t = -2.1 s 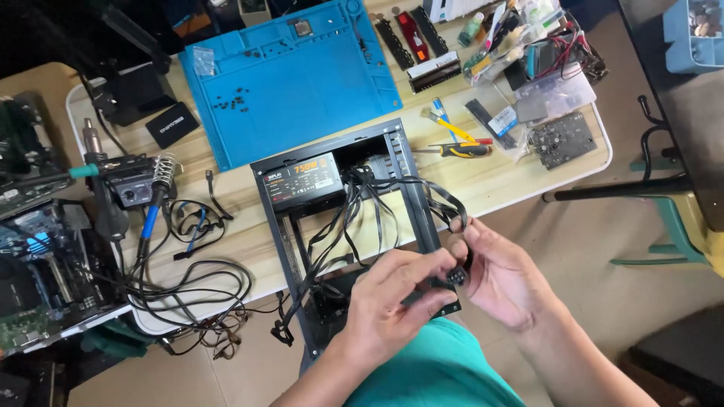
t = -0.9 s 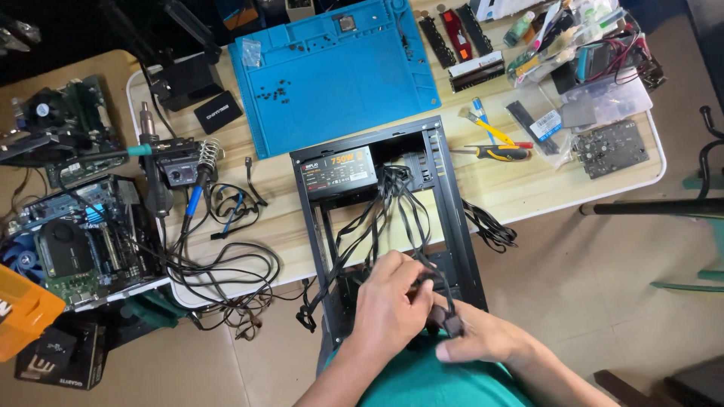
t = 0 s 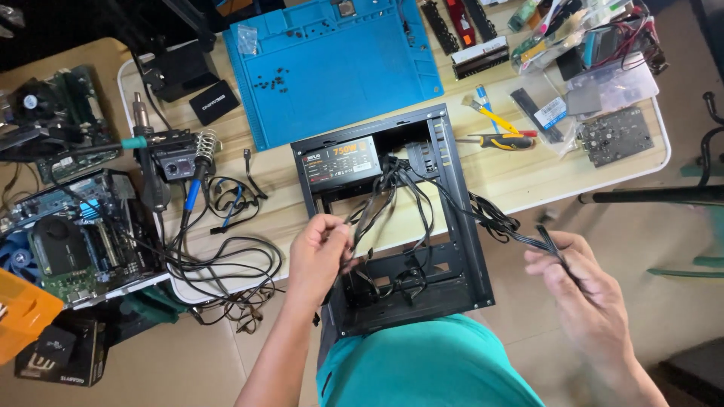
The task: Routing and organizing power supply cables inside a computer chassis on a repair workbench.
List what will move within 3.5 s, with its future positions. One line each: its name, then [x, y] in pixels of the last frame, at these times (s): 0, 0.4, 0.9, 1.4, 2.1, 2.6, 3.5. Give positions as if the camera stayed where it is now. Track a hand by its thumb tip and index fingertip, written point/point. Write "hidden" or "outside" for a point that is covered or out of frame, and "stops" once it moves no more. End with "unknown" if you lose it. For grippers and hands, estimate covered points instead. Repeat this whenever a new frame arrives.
black power supply cable bundle: [396, 213] [377, 214] [374, 204] [381, 199] [397, 205] [402, 204] [419, 233]
left hand: [345, 230]/[352, 233] [341, 248]/[336, 236] [351, 184]/[366, 194] [353, 127]/[372, 122] [278, 194]/[278, 198] [289, 196]/[277, 179] [398, 266]/[401, 255]
right hand: [551, 269]/[528, 271] [431, 311]/[460, 263] [403, 201]/[416, 189] [408, 239]/[406, 235] [453, 259]/[442, 257] [475, 262]/[469, 253] [452, 265]/[443, 250]

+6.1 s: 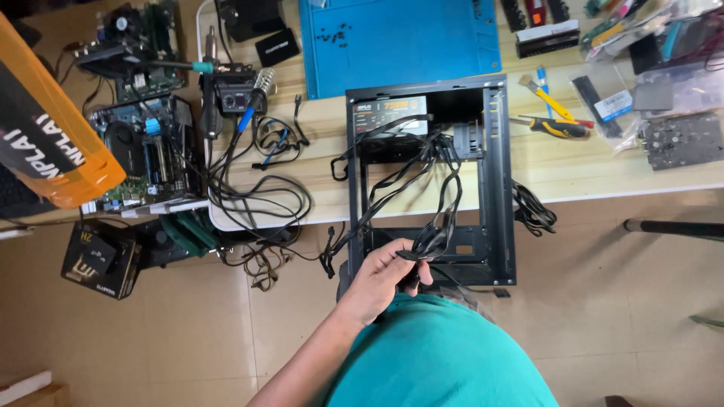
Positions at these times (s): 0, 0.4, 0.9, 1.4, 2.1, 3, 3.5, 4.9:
black power supply cable bundle: [430, 215] [479, 227] [478, 209] [456, 212] [471, 215] [472, 201] [501, 230] [433, 209]
left hand: [413, 254]/[429, 262] [484, 294]/[497, 290] [408, 215]/[390, 179] [422, 238]/[415, 241] [411, 196]/[405, 203] [489, 149]/[490, 164] [467, 142]/[470, 156] [424, 233]/[432, 219]

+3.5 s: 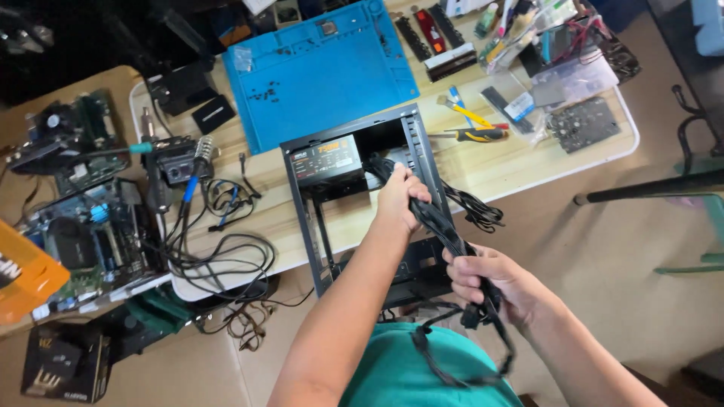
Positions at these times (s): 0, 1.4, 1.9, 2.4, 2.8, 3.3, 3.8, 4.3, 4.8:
black power supply cable bundle: [447, 237] [379, 234] [397, 234] [399, 229] [378, 210] [391, 230] [376, 230] [374, 225] [380, 221]
left hand: [403, 164]/[407, 176] [376, 258]/[381, 243] [403, 254]/[388, 253] [404, 240]/[400, 238] [406, 257]/[414, 205] [390, 240]/[380, 216] [426, 291]/[416, 251] [427, 295]/[437, 279] [432, 307]/[440, 293]
right hand: [450, 266]/[451, 267] [401, 259]/[398, 238] [412, 266]/[412, 240] [430, 257]/[432, 252] [421, 232]/[428, 238] [418, 237]/[430, 237] [434, 255]/[430, 248] [360, 287]/[373, 274] [344, 259]/[366, 246]

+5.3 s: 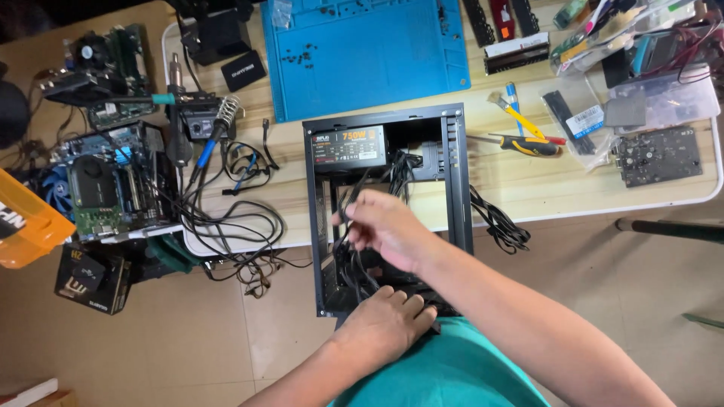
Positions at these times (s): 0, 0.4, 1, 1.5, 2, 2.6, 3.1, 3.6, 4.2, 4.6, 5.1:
black power supply cable bundle: [371, 243] [377, 250] [384, 248] [384, 247] [384, 239] [381, 240] [380, 246] [375, 246] [400, 263] [405, 258] [397, 253]
left hand: [433, 331]/[428, 311] [396, 315]/[396, 278] [381, 253]/[374, 238] [372, 250]/[372, 240] [360, 239]/[361, 238] [355, 246]/[355, 243] [373, 282]/[372, 274] [403, 351]/[406, 308] [392, 205]/[381, 196] [372, 204]/[368, 215] [374, 219]/[378, 215]
right hand: [346, 213]/[356, 218] [381, 217]/[369, 219] [379, 262]/[380, 247] [389, 241]/[383, 238] [421, 228]/[402, 226] [411, 342]/[423, 351] [305, 397]/[329, 341] [395, 318]/[407, 282] [440, 333]/[447, 331] [464, 327]/[470, 333] [448, 321]/[460, 295]

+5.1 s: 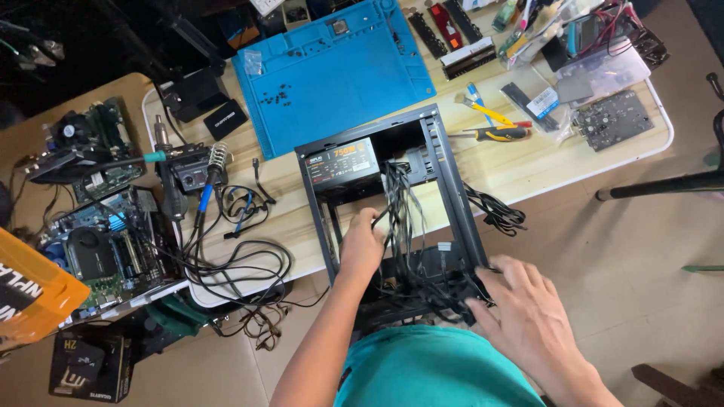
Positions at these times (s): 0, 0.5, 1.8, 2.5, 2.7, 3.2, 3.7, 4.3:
black computer chassis: [394, 220] [394, 220] [394, 220] [377, 234] [382, 231] [384, 219] [385, 220] [370, 207]
black power supply cable bundle: [407, 251] [402, 227] [401, 207] [412, 197] [407, 194] [371, 214] [357, 202] [347, 184]
left hand: [378, 226]/[381, 222] [397, 242]/[396, 232] [431, 265]/[430, 234] [436, 213]/[435, 232] [428, 211]/[434, 228] [314, 216]/[327, 218] [305, 211]/[316, 208] [327, 156]/[341, 149]
right hand: [473, 303]/[477, 276] [394, 256]/[409, 255] [435, 261]/[434, 261] [442, 154]/[431, 161] [437, 151]/[439, 155] [422, 132]/[436, 128] [403, 137]/[419, 132] [389, 126]/[388, 123]

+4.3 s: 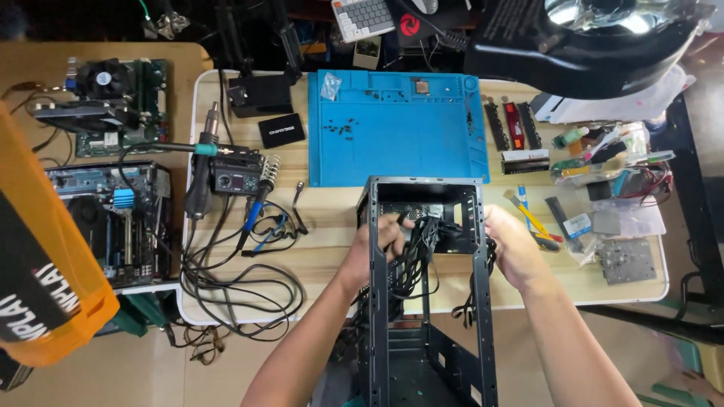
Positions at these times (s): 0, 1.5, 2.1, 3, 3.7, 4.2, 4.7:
black power supply cable bundle: [409, 258] [428, 249] [431, 245] [413, 263] [385, 263] [371, 261] [385, 253]
left hand: [398, 223]/[411, 219] [442, 244]/[435, 221] [454, 237]/[457, 217] [414, 294]/[384, 262] [318, 320]/[306, 325] [299, 312]/[302, 313] [285, 263]/[301, 263]
right hand: [473, 221]/[468, 214] [500, 294]/[499, 289] [506, 244]/[501, 246] [475, 294]/[469, 286] [418, 337]/[403, 316] [387, 309]/[382, 292] [405, 291]/[396, 291]

